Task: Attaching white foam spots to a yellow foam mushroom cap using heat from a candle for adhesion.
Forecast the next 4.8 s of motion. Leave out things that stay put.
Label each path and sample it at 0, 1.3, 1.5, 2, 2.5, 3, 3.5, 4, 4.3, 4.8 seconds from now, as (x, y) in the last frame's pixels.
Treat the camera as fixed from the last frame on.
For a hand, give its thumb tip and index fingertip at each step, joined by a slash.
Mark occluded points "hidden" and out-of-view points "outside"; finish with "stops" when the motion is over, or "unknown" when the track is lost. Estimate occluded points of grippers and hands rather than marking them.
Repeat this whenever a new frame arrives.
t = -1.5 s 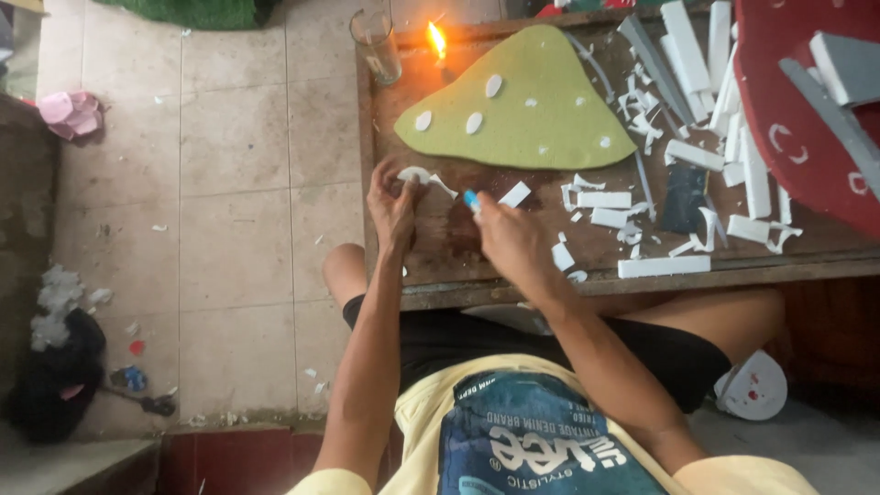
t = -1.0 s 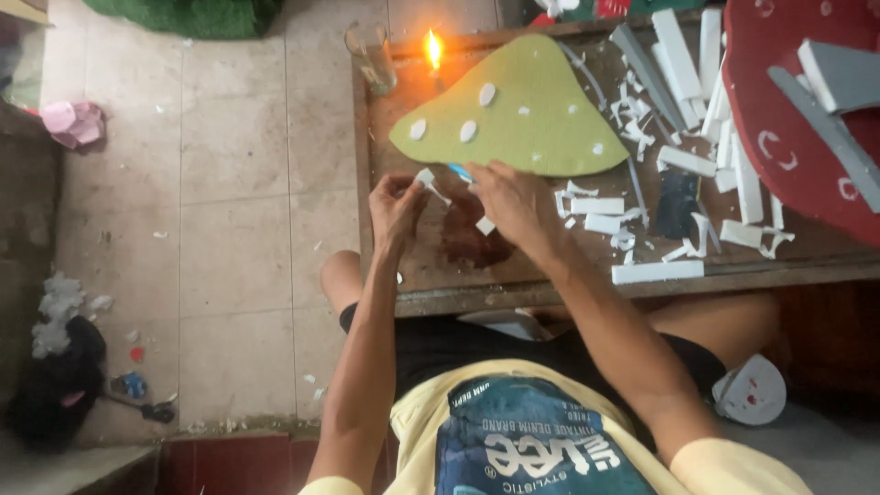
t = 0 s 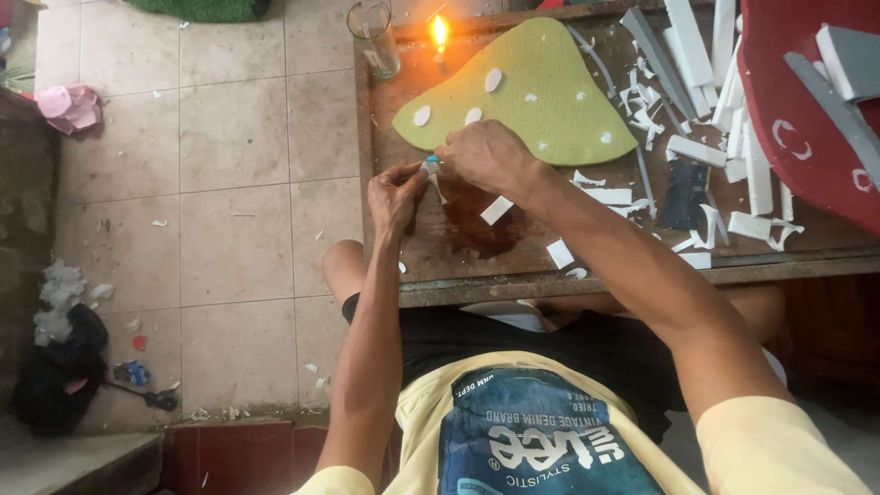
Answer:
white foam oval piece: (428, 168) (414, 161) (411, 163) (415, 163) (413, 163) (409, 161) (408, 161) (407, 158) (404, 159) (400, 161)
blue utility knife: (436, 159) (425, 150) (422, 151) (430, 157) (431, 168) (427, 173) (421, 177) (425, 186) (427, 192) (465, 211)
left hand: (429, 177)/(420, 167) (415, 167)/(407, 159) (415, 167)/(405, 160) (418, 167)/(407, 159) (416, 167)/(406, 158) (409, 166)/(402, 158) (408, 165)/(400, 159) (406, 164)/(399, 157) (401, 162)/(394, 156) (398, 160)/(387, 151)
right hand: (461, 148)/(461, 158) (441, 144)/(452, 149) (432, 149)/(451, 156) (442, 157)/(456, 171) (442, 176)/(445, 179) (441, 182)/(443, 183) (435, 185)/(434, 175) (436, 201)/(437, 184) (434, 208)/(436, 195) (475, 220)/(475, 207)

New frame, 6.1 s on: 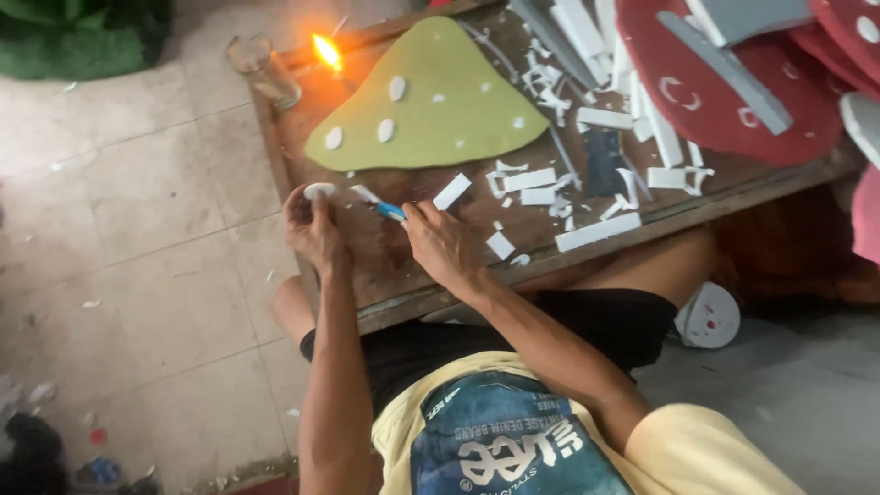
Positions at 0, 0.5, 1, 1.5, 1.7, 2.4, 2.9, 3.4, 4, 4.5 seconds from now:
white foam oval piece: (320, 190) (333, 194) (336, 188) (366, 164) (363, 165) (380, 194) (354, 181) (372, 187) (347, 188) (341, 176)
blue utility knife: (393, 212) (418, 227) stops
dark sandpaper piece: (602, 162) (601, 157) (611, 150) (425, 169) (379, 176) (382, 188) (364, 178) (354, 173) (326, 193) (341, 173)
left hand: (322, 190)/(306, 185) (334, 197)/(317, 188) (332, 193)/(323, 181) (367, 169)/(349, 157) (363, 168)/(351, 166) (384, 196)/(369, 184) (355, 178)/(341, 171) (374, 187)/(359, 174) (356, 188)/(339, 174) (340, 174)/(331, 176)
right hand: (410, 224)/(407, 212) (596, 160)/(627, 158) (615, 157)/(624, 152) (424, 151)/(419, 150) (375, 183)/(365, 171) (384, 191)/(353, 173) (372, 193)/(355, 181) (360, 163)/(353, 137) (337, 197)/(331, 167) (350, 170)/(337, 144)

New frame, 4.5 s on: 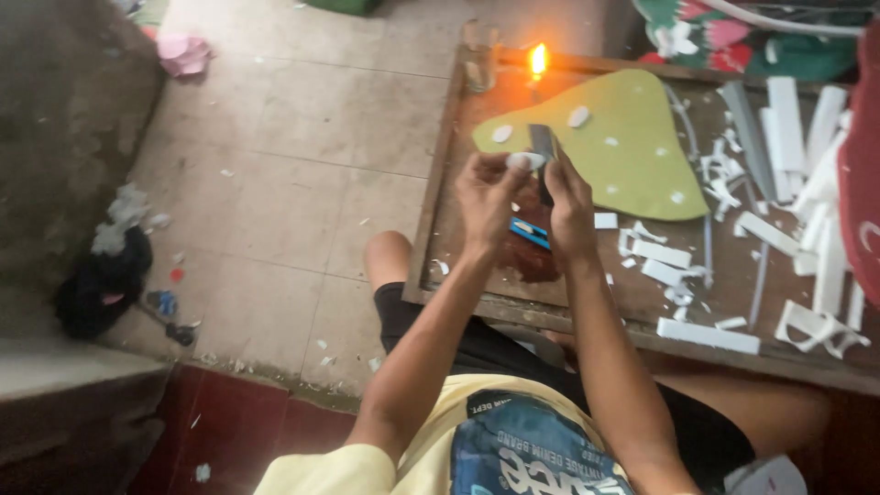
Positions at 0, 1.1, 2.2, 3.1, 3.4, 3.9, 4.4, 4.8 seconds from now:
white foam oval piece: (525, 161) (535, 168) hidden (532, 146) (541, 153) (522, 149) (544, 157) (535, 155)
dark sandpaper piece: (543, 157) (558, 167) (557, 163) (554, 155) (556, 131) (558, 173) (563, 135) (564, 174)
left hand: (528, 159)/(514, 157) (545, 168)/(530, 162) (551, 175)/(547, 169) (534, 151)/(522, 143) (541, 161)/(529, 148) (525, 149)/(513, 145) (551, 166)/(540, 158) (539, 155)/(525, 135)
right hand: (548, 158)/(542, 132) (560, 183)/(541, 152) (575, 167)/(542, 159) (540, 168)/(548, 125) (572, 130)/(544, 104) (557, 186)/(559, 147) (561, 146)/(546, 115) (564, 190)/(564, 152)

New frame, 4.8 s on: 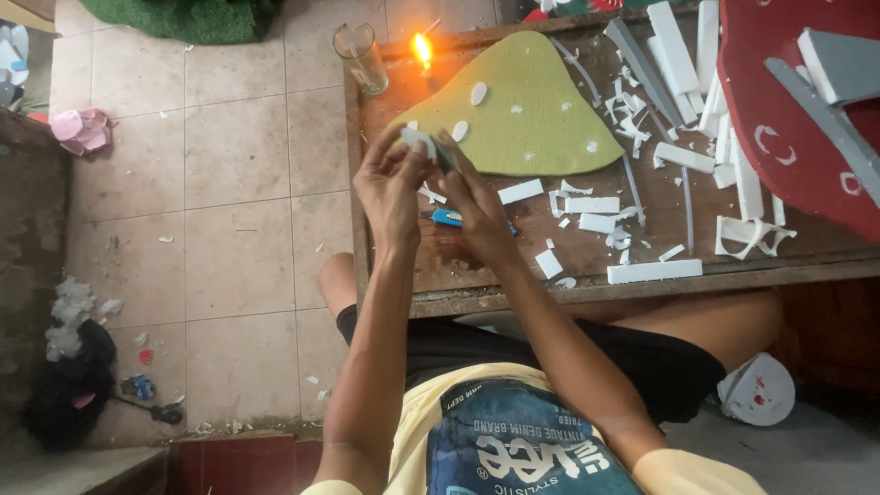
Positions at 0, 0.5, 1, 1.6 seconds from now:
dark sandpaper piece: (444, 154) (445, 159) (431, 137) (438, 140)
left hand: (420, 141)/(402, 124) (410, 142)/(391, 133) (423, 157)/(407, 149) (426, 162)/(417, 170)
right hand: (447, 170)/(439, 132) (445, 177)/(435, 150) (436, 144)/(413, 116) (442, 163)/(435, 122)

